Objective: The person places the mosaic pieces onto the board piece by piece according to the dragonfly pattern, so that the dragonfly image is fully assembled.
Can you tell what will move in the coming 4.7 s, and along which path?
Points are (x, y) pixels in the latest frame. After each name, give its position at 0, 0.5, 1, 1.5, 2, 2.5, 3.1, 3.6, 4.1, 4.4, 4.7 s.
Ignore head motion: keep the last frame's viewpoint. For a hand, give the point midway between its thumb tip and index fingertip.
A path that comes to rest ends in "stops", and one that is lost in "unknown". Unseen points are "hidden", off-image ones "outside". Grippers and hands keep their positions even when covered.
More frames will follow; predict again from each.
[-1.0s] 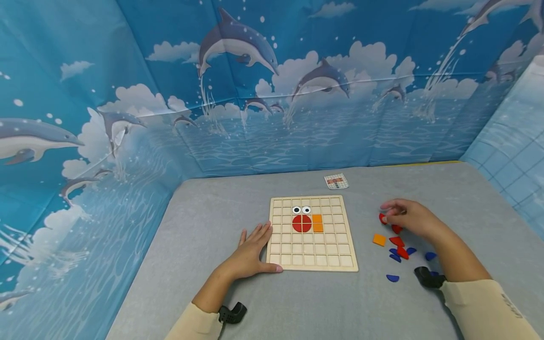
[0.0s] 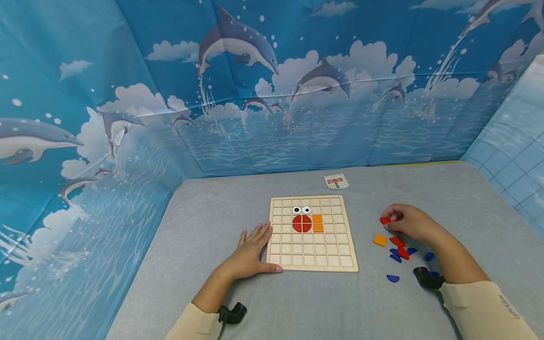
red quarter-circle tile: (385, 220) (384, 222) (375, 220) (364, 221) (343, 221) (331, 219) stops
right hand: (391, 224) (391, 225) (384, 222) (367, 215) (348, 215) (336, 215) (334, 214) (335, 215) (338, 212) (353, 204) (368, 202)

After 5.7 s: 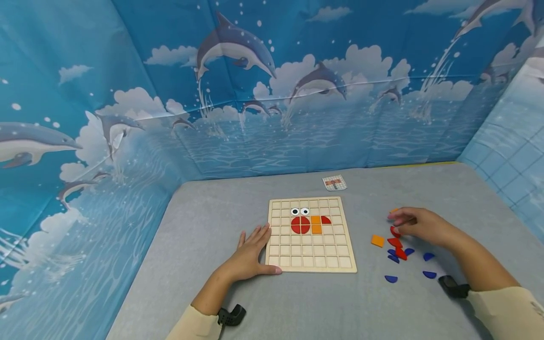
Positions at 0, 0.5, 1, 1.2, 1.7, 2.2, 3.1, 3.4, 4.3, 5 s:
red quarter-circle tile: (394, 231) (395, 231) (393, 233) (393, 233) (391, 228) (375, 223) (336, 225) (330, 225) (326, 227) (326, 228)
right hand: (400, 225) (403, 231) (403, 233) (403, 235) (399, 229) (379, 225) (344, 223) (338, 224) (334, 227) (336, 229)

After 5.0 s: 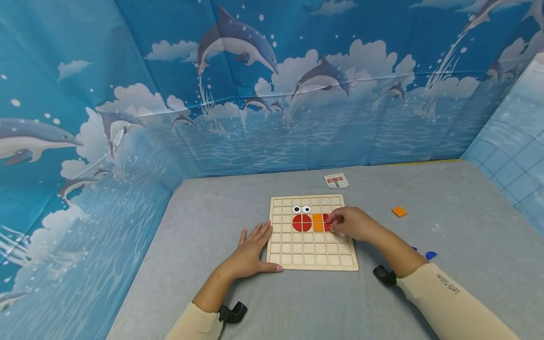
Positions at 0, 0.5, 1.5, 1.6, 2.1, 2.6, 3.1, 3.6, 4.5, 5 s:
orange square tile: (380, 240) (380, 240) (380, 240) (380, 240) (380, 240) (381, 240) (371, 228) (339, 218) (296, 214) (287, 217)
right hand: (338, 227) (343, 219) (378, 232) (380, 237) (384, 242) (385, 243) (376, 230) (346, 221) (306, 216) (297, 218)

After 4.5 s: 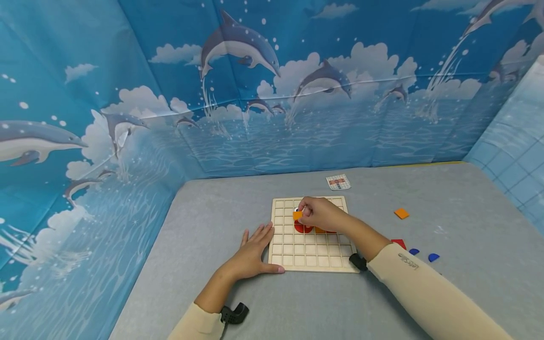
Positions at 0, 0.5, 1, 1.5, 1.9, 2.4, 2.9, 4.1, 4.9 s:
right hand: (308, 217) (298, 219) (298, 221) (298, 221) (303, 211) (331, 195) (366, 191) (407, 210) (409, 213)

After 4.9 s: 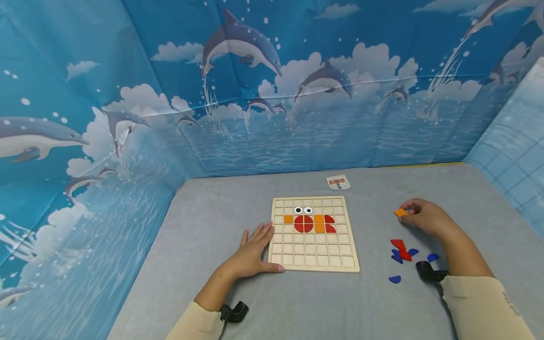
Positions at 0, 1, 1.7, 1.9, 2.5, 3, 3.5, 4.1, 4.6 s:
orange square tile: (400, 212) (349, 209) (300, 222) (294, 225) (289, 226) stops
right hand: (409, 213) (357, 210) (311, 225) (304, 226) (299, 227) (298, 229) (300, 222) (332, 205) (370, 208)

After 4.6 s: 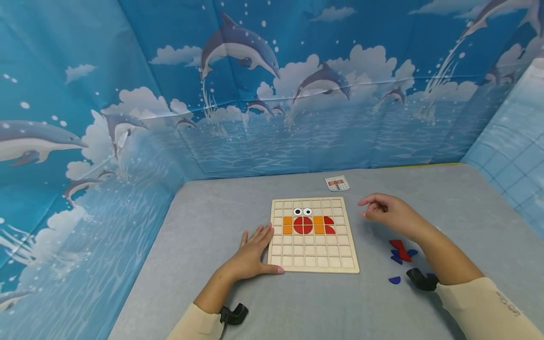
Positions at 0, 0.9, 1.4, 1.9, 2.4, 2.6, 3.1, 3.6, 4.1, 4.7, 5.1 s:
red quarter-circle tile: (405, 255) (405, 255) (405, 254) (400, 245) (393, 236) (386, 229) (354, 224) (328, 217) (304, 215) (280, 218) (276, 220)
right hand: (369, 209) (403, 243) (405, 248) (405, 246) (398, 238) (389, 232) (362, 224) (337, 217) (310, 216) (288, 215) (286, 218)

